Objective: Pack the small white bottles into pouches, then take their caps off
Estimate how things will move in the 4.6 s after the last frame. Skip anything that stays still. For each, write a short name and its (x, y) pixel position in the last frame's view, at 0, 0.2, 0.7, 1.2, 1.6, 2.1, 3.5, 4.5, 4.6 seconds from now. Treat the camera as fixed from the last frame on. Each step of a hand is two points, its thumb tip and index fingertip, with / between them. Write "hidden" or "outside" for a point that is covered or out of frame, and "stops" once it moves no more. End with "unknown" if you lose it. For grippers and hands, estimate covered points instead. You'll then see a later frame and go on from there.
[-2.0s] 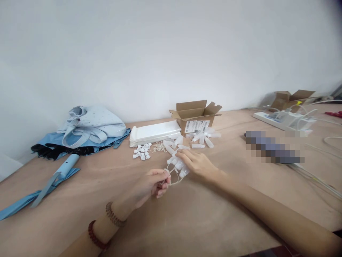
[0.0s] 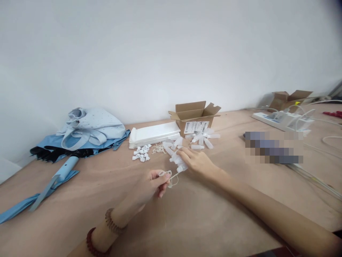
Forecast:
bunch of uncapped translucent bottles: (179, 161) (190, 144) (183, 165) (180, 161) (179, 163) (179, 162) hidden hidden hidden
bunch of white plastic cap tethers: (170, 178) (167, 179) (172, 178) (177, 191) (156, 152) hidden hidden hidden hidden
small translucent bottle: (182, 168) (175, 172) (152, 159) (152, 159) (152, 159) (152, 159) hidden hidden hidden
left hand: (171, 173)/(166, 186) (168, 171)/(162, 185) (170, 176)/(166, 185) (177, 188)/(178, 187) (156, 149)/(157, 150) (151, 152)/(149, 154) (174, 164)/(175, 164) stops
right hand: (185, 157)/(177, 154) (198, 146)/(190, 141) (187, 172)/(179, 164) (183, 167)/(178, 157) (182, 170)/(178, 159) (180, 169)/(176, 158) (215, 130)/(208, 127) (214, 137)/(213, 133) (209, 137)/(210, 134)

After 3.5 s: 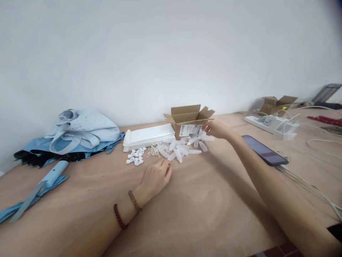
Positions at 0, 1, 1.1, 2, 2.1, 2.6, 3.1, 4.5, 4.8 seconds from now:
bunch of small white-capped bottles: (206, 133) (205, 133) (203, 131) (195, 136) (192, 140) (191, 138) (173, 169) (170, 175) (170, 178)
left hand: (169, 168)/(170, 168) (169, 169)/(170, 170) (169, 169)/(170, 170) (170, 170)/(170, 170) (170, 170)/(170, 171) (168, 167)/(169, 168) (162, 174)/(165, 181) (161, 178)/(157, 185) (164, 179)/(157, 188)
right hand: (210, 133)/(203, 131) (208, 140)/(208, 137) (204, 140)/(205, 138) (198, 144)/(199, 139) (195, 148)/(196, 142) (194, 146)/(195, 141) (167, 182)/(168, 172) (170, 182)/(168, 172) (169, 186)/(169, 176)

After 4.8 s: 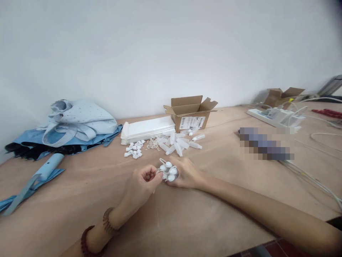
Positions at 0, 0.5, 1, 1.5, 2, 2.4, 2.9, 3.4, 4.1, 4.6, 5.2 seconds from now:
left hand: (163, 173)/(156, 182) (155, 160)/(155, 166) (160, 164)/(154, 174) (156, 165)/(149, 173) (163, 171)/(164, 171) (164, 176)/(166, 178) (157, 166)/(157, 166) (160, 173)/(160, 179) (162, 169)/(161, 174) (151, 160)/(151, 163) (161, 172)/(166, 168)
right hand: (169, 180)/(168, 170) (171, 175)/(169, 166) (170, 177)/(165, 164) (167, 178)/(162, 165) (170, 173)/(168, 164) (168, 173)/(167, 163) (170, 173)/(168, 163) (167, 174)/(166, 164) (171, 173)/(166, 165) (172, 173)/(169, 163) (171, 179)/(167, 170)

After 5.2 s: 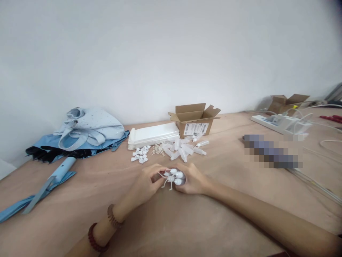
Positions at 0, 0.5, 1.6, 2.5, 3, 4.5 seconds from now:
bunch of small white-capped bottles: (176, 177) (177, 171) (176, 174) (175, 173) (177, 168) (177, 169)
left hand: (167, 176)/(171, 172) (167, 175)/(169, 172) (167, 172)/(166, 178) (160, 166)/(158, 180) (159, 166)/(159, 166) (167, 176)/(170, 170)
right hand: (176, 184)/(172, 174) (178, 179)/(174, 171) (176, 182)/(174, 173) (177, 180)/(172, 170) (176, 176)/(175, 170) (177, 176)/(176, 171)

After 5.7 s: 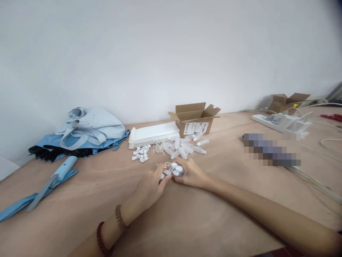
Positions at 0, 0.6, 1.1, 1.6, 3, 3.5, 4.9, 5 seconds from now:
left hand: (168, 175)/(169, 171) (164, 165)/(159, 179) (161, 164)/(158, 172) (170, 174)/(171, 169) (171, 174)/(167, 184) (172, 176)/(170, 177) (170, 175)/(167, 182) (170, 176)/(166, 182)

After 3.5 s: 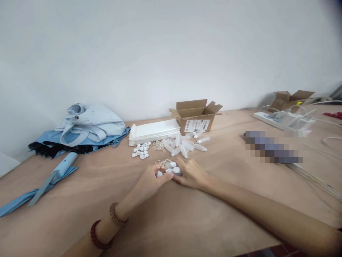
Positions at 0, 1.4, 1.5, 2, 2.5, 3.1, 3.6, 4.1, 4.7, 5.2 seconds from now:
left hand: (172, 173)/(170, 174) (170, 171)/(167, 178) (170, 172)/(166, 179) (170, 173)/(165, 182) (167, 168)/(164, 178) (156, 154)/(156, 163) (169, 170)/(171, 165) (170, 172)/(172, 171) (167, 169)/(167, 169) (166, 166)/(163, 175)

